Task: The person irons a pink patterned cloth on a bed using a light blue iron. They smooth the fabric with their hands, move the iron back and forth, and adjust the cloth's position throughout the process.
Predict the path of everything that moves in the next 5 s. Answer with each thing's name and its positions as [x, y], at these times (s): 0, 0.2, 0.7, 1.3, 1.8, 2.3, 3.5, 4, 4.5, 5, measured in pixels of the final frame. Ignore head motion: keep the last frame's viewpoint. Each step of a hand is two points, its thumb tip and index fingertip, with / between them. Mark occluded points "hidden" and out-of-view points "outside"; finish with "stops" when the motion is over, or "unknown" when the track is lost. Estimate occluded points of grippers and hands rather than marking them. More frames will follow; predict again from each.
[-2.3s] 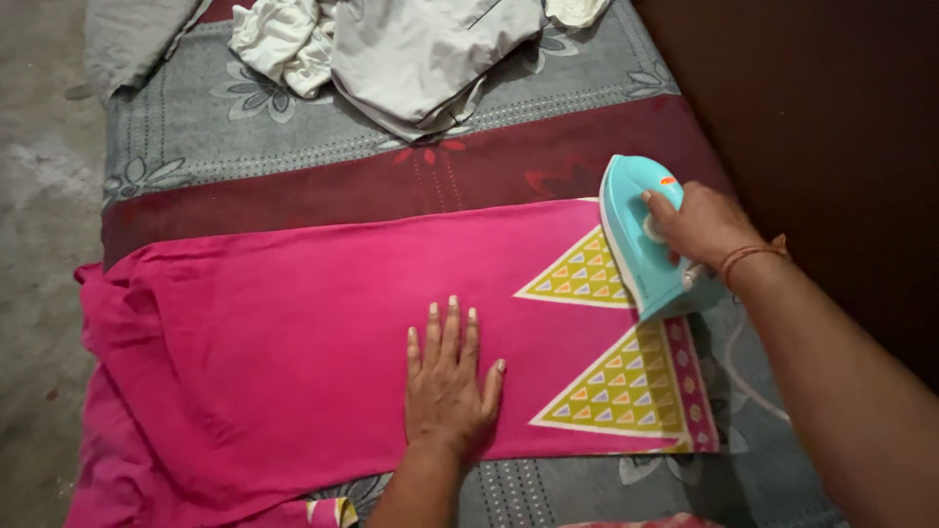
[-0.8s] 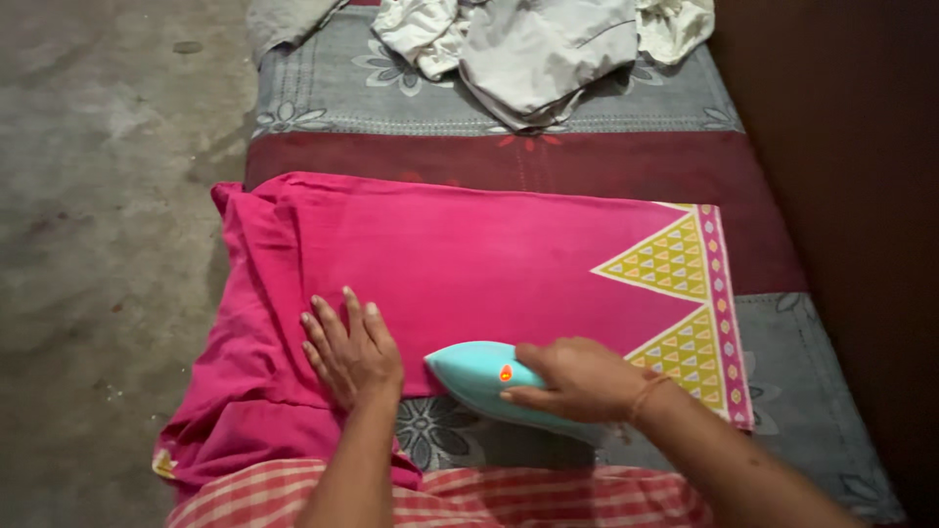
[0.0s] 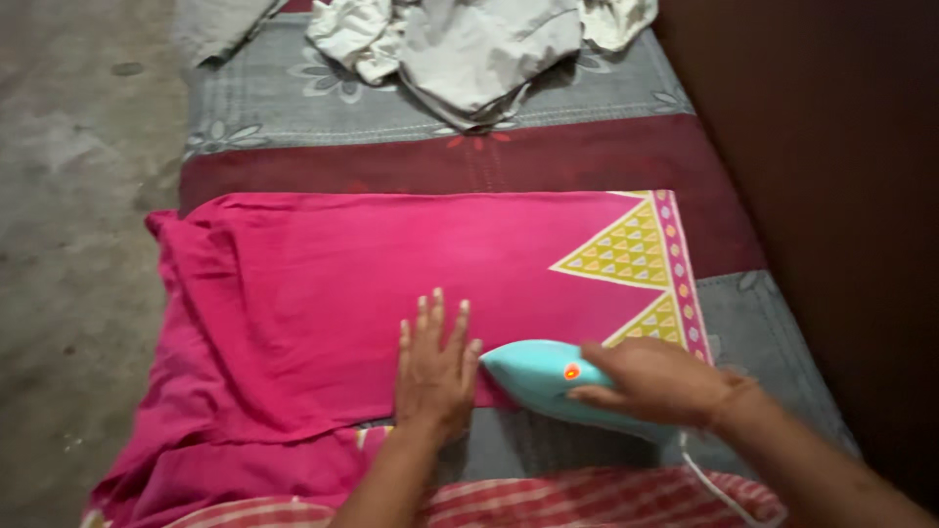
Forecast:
light blue iron: [572, 384] [642, 382] [658, 291] [671, 249] [699, 395] [775, 380] [783, 390] [805, 399] stops
left hand: [476, 346]/[461, 302] [527, 331]/[513, 288] [547, 331]/[531, 283] [547, 331]/[530, 284] [624, 382]/[624, 335] [691, 444]/[695, 389] [665, 450]/[684, 387] [699, 448]/[694, 391] [670, 356]/[665, 345] [585, 341]/[589, 340]
right hand: [579, 398]/[584, 361] [647, 383]/[654, 354] [665, 262]/[694, 261] [677, 211]/[695, 245] [723, 381]/[755, 386] [836, 423]/[834, 435] [753, 445]/[798, 431] [746, 482]/[751, 462] [664, 288]/[697, 275] [621, 235]/[627, 225]

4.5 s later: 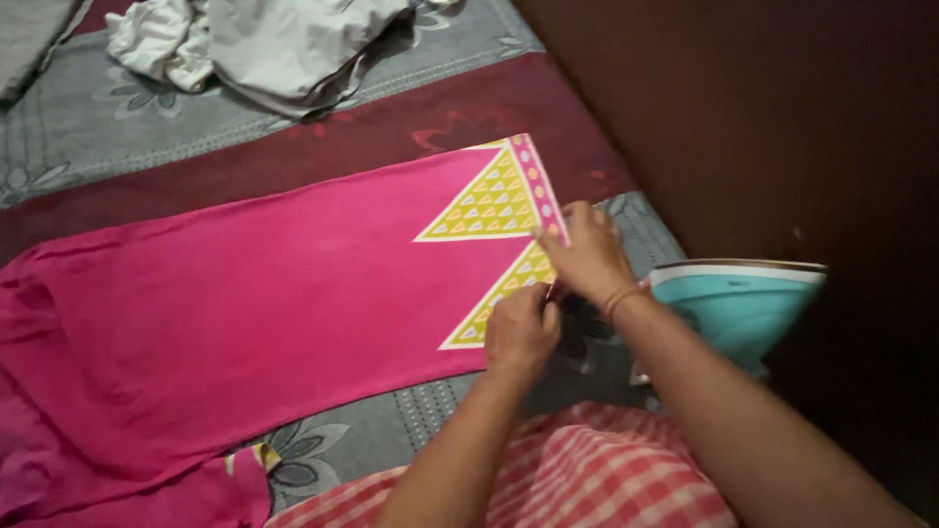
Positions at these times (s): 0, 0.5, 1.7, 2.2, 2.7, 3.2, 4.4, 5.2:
pink patterned garment: [264, 315] [254, 327] [208, 353] [178, 370] [175, 365] [201, 324] [311, 277] [355, 273]
left hand: [553, 300]/[549, 291] [456, 307]/[464, 305] [460, 364]/[404, 303] [268, 374]/[227, 355] [336, 381]/[290, 332] [372, 297]/[370, 275] [415, 339]/[420, 324] [239, 138]/[246, 125]
right hand: [540, 233]/[571, 212] [484, 188]/[491, 177] [388, 218]/[409, 200] [240, 214]/[264, 188] [295, 232]/[332, 216] [373, 155]/[387, 150] [519, 309]/[489, 292] [423, 107]/[421, 94]

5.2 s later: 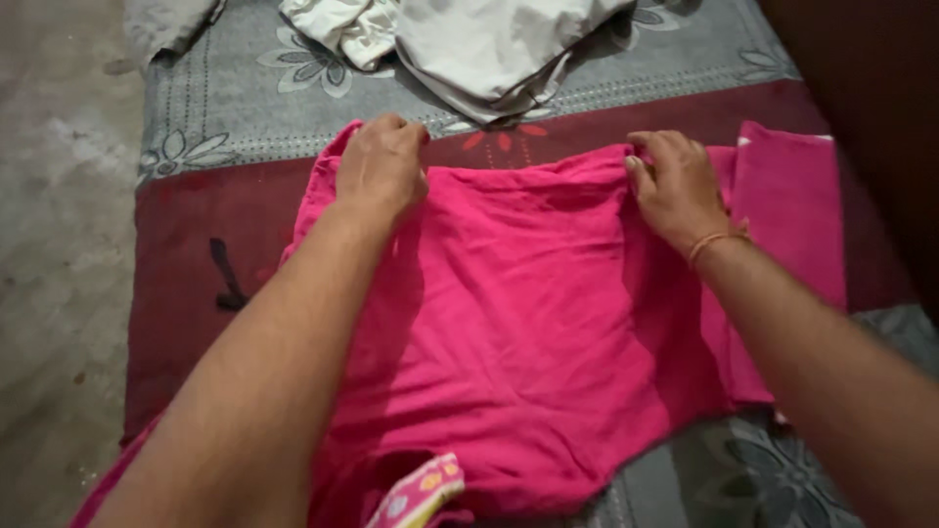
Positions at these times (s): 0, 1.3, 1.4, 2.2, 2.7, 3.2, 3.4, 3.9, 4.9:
pink patterned garment: [491, 323] [472, 293] [472, 287] [444, 300] [446, 308] [487, 307] stops
left hand: [412, 160]/[421, 145] [336, 131]/[325, 164] [334, 157]/[327, 189] [267, 248]/[271, 272] [264, 327]/[249, 309] [249, 263]/[247, 243] [459, 278]/[448, 230] [417, 270]/[384, 218] [421, 137]/[406, 101]
right hand: [628, 158]/[627, 141] [584, 138]/[595, 125] [567, 157]/[575, 124] [462, 285]/[476, 213] [464, 286]/[476, 215] [467, 285]/[480, 214] [473, 281]/[481, 216] [600, 319]/[620, 251] [575, 184]/[594, 137]

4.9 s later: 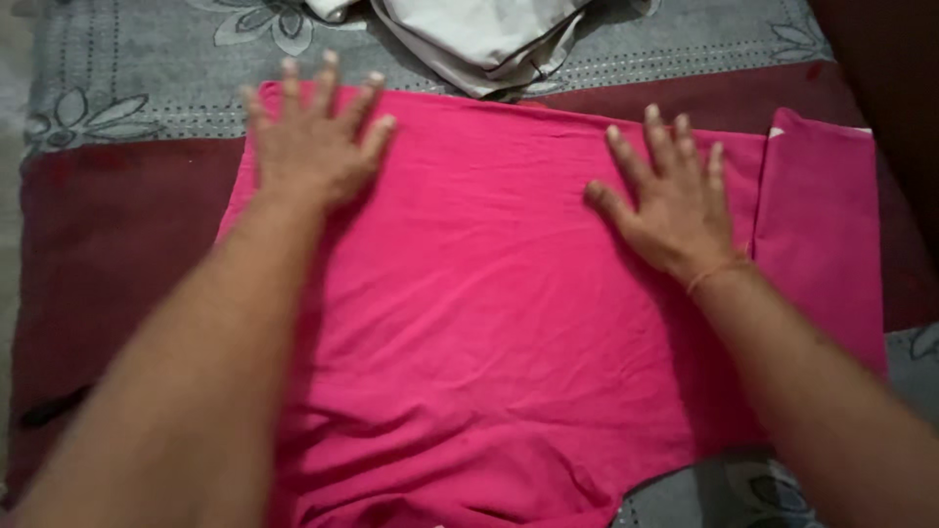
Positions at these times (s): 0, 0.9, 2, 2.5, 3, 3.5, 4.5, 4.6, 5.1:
left hand: [396, 118]/[378, 66] [332, 283]/[283, 223] [425, 333]/[389, 262] [377, 341]/[329, 280] outside/[605, 466] outside outside outside outside
right hand: [588, 187]/[614, 123] [523, 436]/[537, 354] [593, 412]/[623, 341] [574, 504]/[565, 436] outside/[602, 524] outside outside/[914, 499] outside outside

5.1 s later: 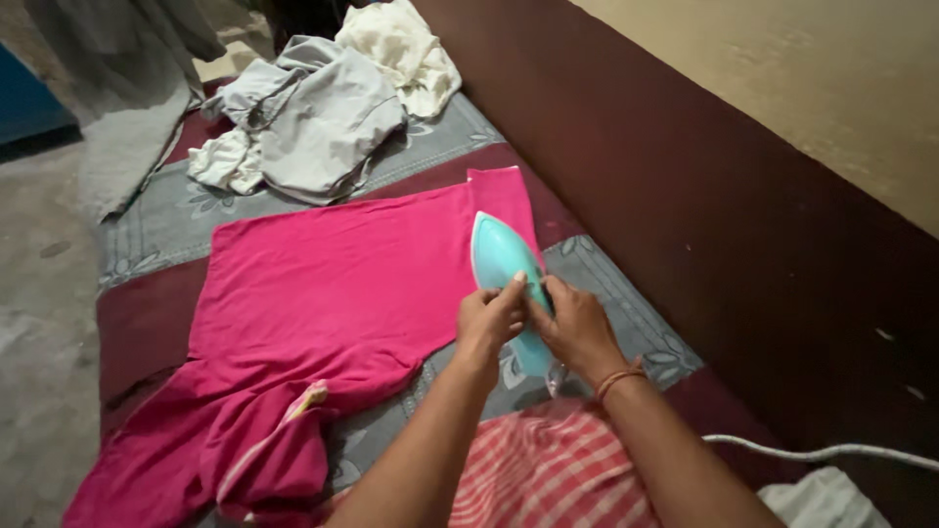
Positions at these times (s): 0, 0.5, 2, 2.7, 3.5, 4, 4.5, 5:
light blue iron: [509, 282] [441, 319] [327, 306] [242, 308] [244, 288] [228, 250] [233, 214] [246, 246]
left hand: [521, 276]/[524, 299] [438, 296]/[447, 311] [250, 309]/[234, 286] [135, 294]/[175, 277] [201, 298]/[191, 288] [255, 302]/[212, 293] stops
right hand: [526, 294]/[540, 292] [448, 303]/[463, 304] [329, 298]/[340, 298] [244, 303]/[264, 305] [250, 284]/[266, 279] [219, 239]/[234, 226] [213, 195]/[236, 192] [239, 229]/[270, 237]

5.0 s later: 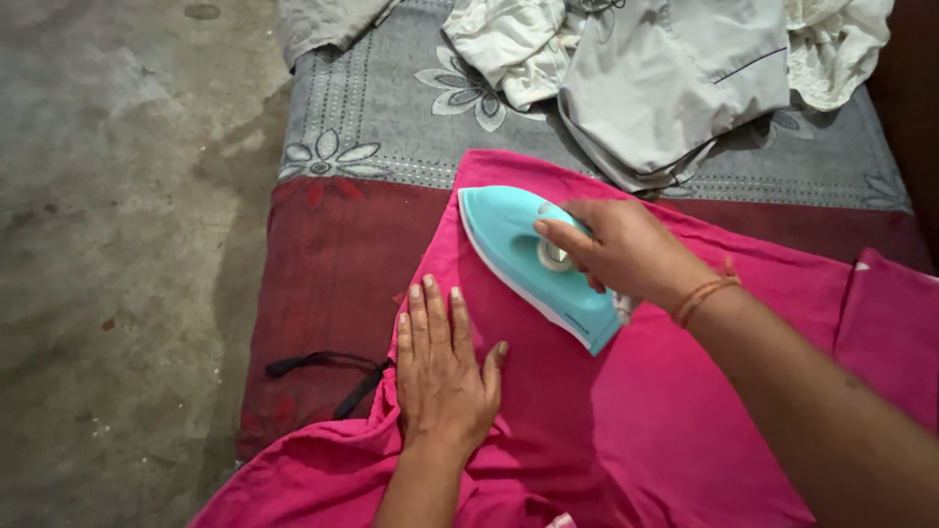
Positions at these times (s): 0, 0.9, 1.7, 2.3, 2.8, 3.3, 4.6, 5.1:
light blue iron: [540, 264] [631, 332] [653, 280] [734, 249] [720, 425] [769, 280] [833, 301] [768, 451]
left hand: [502, 342]/[450, 286] [544, 310]/[523, 258] [566, 279]/[542, 222] [569, 279]/[545, 221] [568, 281]/[544, 223] [567, 279]/[544, 222] [567, 278]/[545, 221] [688, 375]/[685, 321]
right hand: [541, 231]/[566, 253] [629, 306]/[653, 306] [653, 246]/[670, 265] [733, 210]/[751, 228] [728, 412]/[730, 404] [782, 245]/[798, 264] [846, 254]/[850, 311] [788, 423]/[810, 449]

